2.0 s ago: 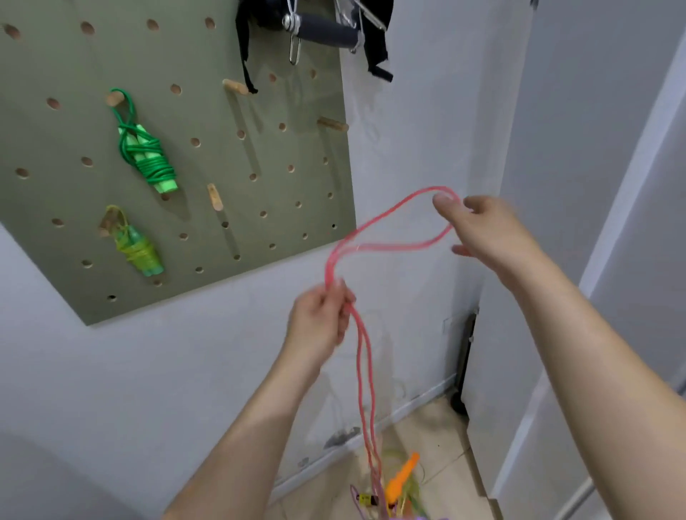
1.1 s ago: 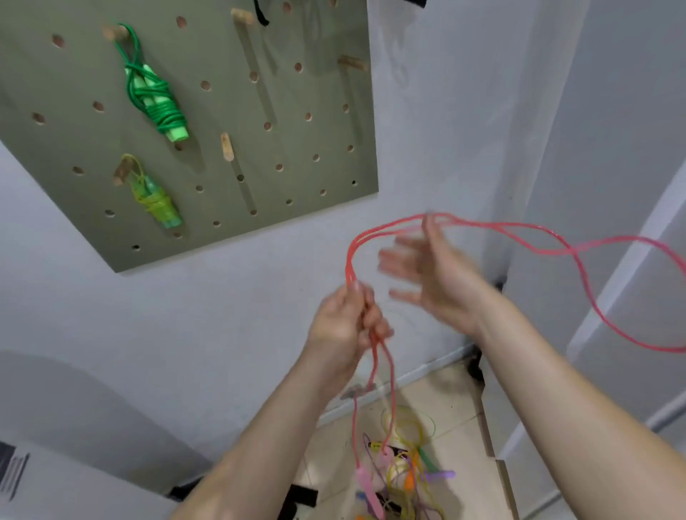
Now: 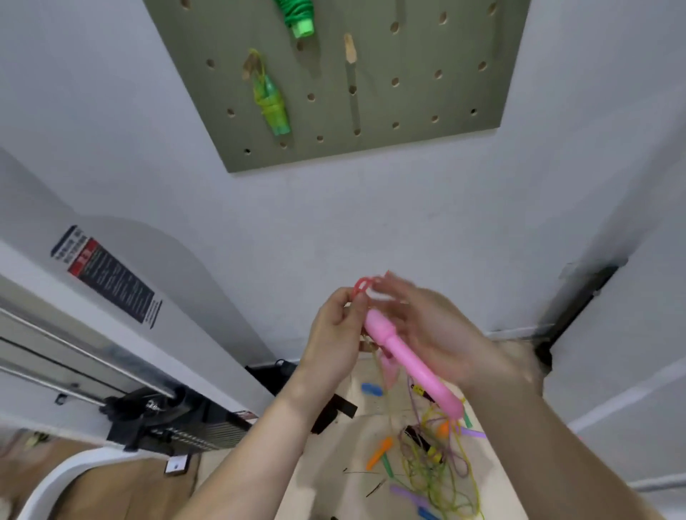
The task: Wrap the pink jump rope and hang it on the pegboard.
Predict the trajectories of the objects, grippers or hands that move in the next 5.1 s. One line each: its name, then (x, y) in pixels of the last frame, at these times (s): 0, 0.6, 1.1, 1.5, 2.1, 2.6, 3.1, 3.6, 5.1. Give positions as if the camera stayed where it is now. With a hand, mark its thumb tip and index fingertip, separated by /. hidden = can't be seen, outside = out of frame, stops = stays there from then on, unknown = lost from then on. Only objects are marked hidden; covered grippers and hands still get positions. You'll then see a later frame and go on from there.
pink jump rope: (399, 348) (373, 424) outside outside outside outside outside outside hidden
left hand: (363, 293)/(374, 306) (368, 373)/(364, 385) (405, 424)/(403, 432) (389, 417)/(385, 443) outside outside outside outside unknown
right hand: (378, 278)/(365, 294) (347, 420)/(383, 380) outside outside outside unknown

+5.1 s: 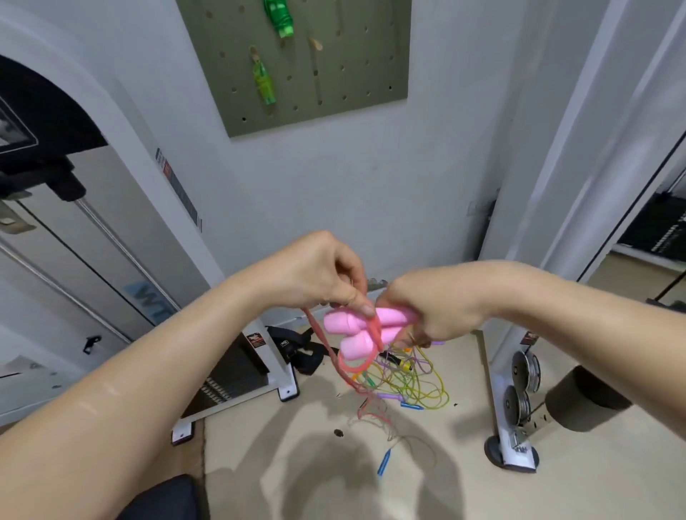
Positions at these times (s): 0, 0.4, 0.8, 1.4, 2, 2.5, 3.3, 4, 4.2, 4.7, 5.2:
pink jump rope: (370, 327) (298, 247) (315, 203) (316, 247) (280, 310) (267, 284) (319, 233) (277, 295) (269, 286) (284, 247) (300, 234)
left hand: (376, 313)/(364, 301) (305, 251)/(320, 249) (297, 250)/(297, 258) (304, 271)/(293, 266) (300, 284)/(301, 275) (300, 275)/(301, 279) (313, 283)/(312, 283) (285, 255)/(291, 257) (277, 247)/(284, 247) (286, 260)/(289, 259) (305, 278)/(314, 280)
right hand: (392, 341)/(397, 335) (306, 283)/(314, 280) (311, 225)/(314, 233) (315, 255)/(338, 252) (284, 331)/(316, 335) (265, 262)/(293, 307) (345, 215)/(354, 245) (278, 234)/(321, 265) (283, 191)/(296, 242) (302, 191)/(312, 223) (334, 198)/(335, 228)

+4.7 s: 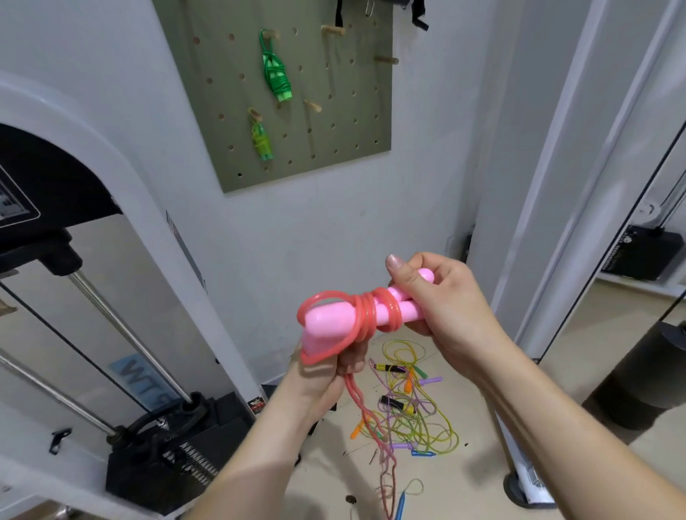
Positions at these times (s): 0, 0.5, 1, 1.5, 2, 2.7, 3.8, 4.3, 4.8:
pink jump rope: (367, 314) (370, 297) (367, 365) (371, 376) (372, 345) (366, 305) (367, 366) (347, 351) (340, 291)
left hand: (363, 326)/(366, 325) (378, 342)/(388, 344) (357, 365)/(370, 360) (378, 326)/(372, 315) (379, 293)/(385, 312) (385, 353)/(385, 349) (368, 360)/(369, 353) (355, 302)/(375, 324) (359, 314)/(368, 318)
right hand: (388, 257)/(402, 288) (407, 259)/(410, 288) (364, 320)/(382, 326) (363, 296)/(392, 328) (378, 266)/(393, 292) (395, 254)/(409, 274) (382, 355)/(376, 349) (372, 317)/(368, 314) (375, 279)/(378, 278)

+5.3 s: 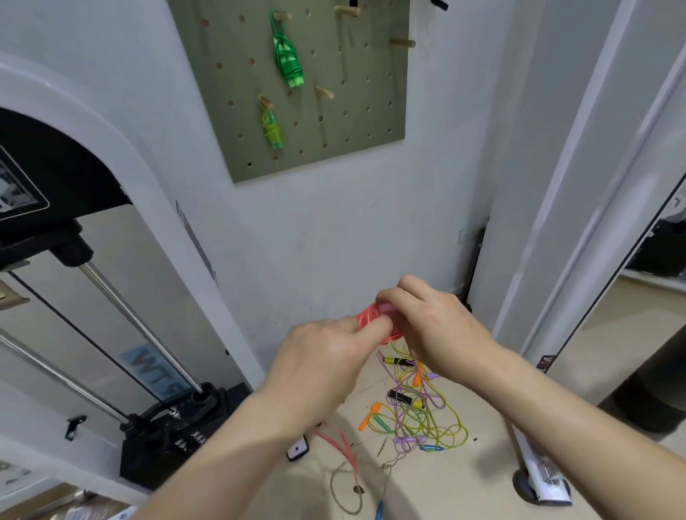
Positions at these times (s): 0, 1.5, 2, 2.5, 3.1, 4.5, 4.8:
pink jump rope: (377, 318) (377, 303) (381, 319) (377, 347) (383, 365) (390, 346) (394, 329)
left hand: (361, 355)/(376, 332) (336, 373)/(342, 360) (383, 335)/(398, 292) (399, 334)/(401, 296) (399, 348)/(386, 329) (390, 320)/(385, 310) (377, 294)/(386, 293)
right hand: (391, 318)/(376, 303) (409, 276)/(406, 274) (399, 264)/(396, 267) (380, 378)/(367, 266) (402, 399)/(354, 274) (368, 369)/(375, 315) (407, 322)/(390, 317)

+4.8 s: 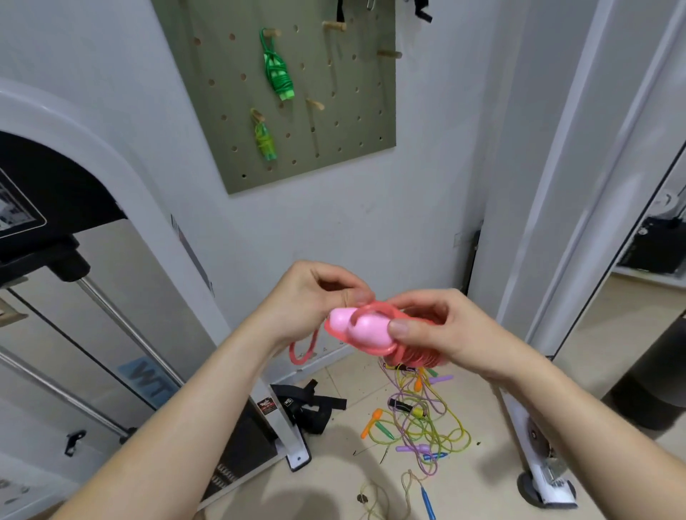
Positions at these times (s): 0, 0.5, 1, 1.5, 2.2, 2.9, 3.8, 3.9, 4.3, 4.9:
pink jump rope: (381, 332) (387, 330) (402, 306) (408, 303) (405, 320) (389, 330) (389, 333) (388, 332) (387, 333) (378, 329)
left hand: (364, 299)/(372, 297) (374, 314)/(376, 307) (357, 335)/(364, 320) (354, 350)/(349, 319) (328, 329)/(333, 320) (348, 326)/(348, 323) (364, 319)/(366, 313) (365, 318)/(359, 307) (376, 337)/(353, 310) (355, 315)/(355, 296)
right hand: (391, 325)/(376, 321) (388, 297)/(367, 318) (383, 306)/(397, 276) (393, 306)/(408, 309) (386, 314)/(394, 320) (374, 337)/(388, 332) (369, 333)/(382, 341) (368, 335)/(380, 339) (372, 342)/(381, 335) (360, 327)/(372, 334)

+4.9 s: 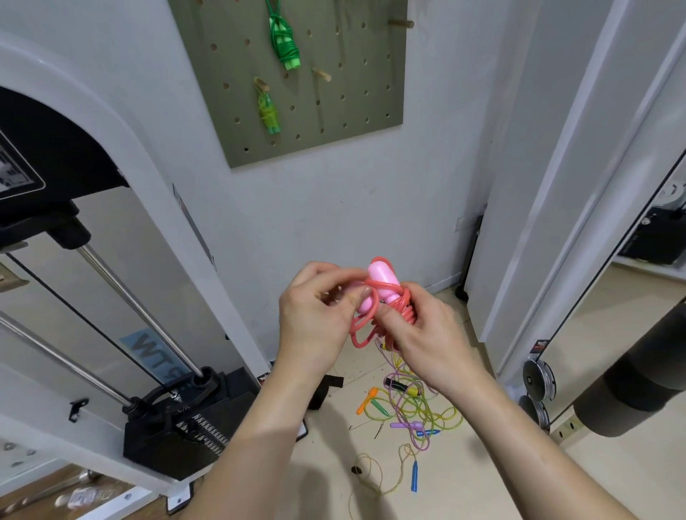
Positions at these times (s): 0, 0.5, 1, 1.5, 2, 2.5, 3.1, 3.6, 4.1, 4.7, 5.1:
pink jump rope: (386, 300) (385, 318) (387, 321) (392, 332) (376, 300) (367, 344) (402, 272) (459, 180) (405, 160) (340, 118) (330, 113)
left hand: (362, 287)/(364, 267) (377, 285)/(358, 294) (358, 314)/(365, 321) (380, 329)/(365, 325) (366, 290)/(339, 303) (351, 318)/(348, 290) (354, 195)/(344, 167) (437, 138)/(446, 114) (376, 117)/(388, 103) (321, 77)/(325, 81) (324, 74)/(324, 73)
right hand: (369, 298)/(379, 305) (369, 315)/(376, 320) (365, 331)/(397, 325) (375, 340)/(406, 343) (360, 311)/(393, 304) (354, 360)/(380, 356) (382, 260)/(385, 263) (469, 112)/(430, 147) (383, 124)/(376, 132) (326, 84)/(328, 93) (337, 90)/(336, 87)

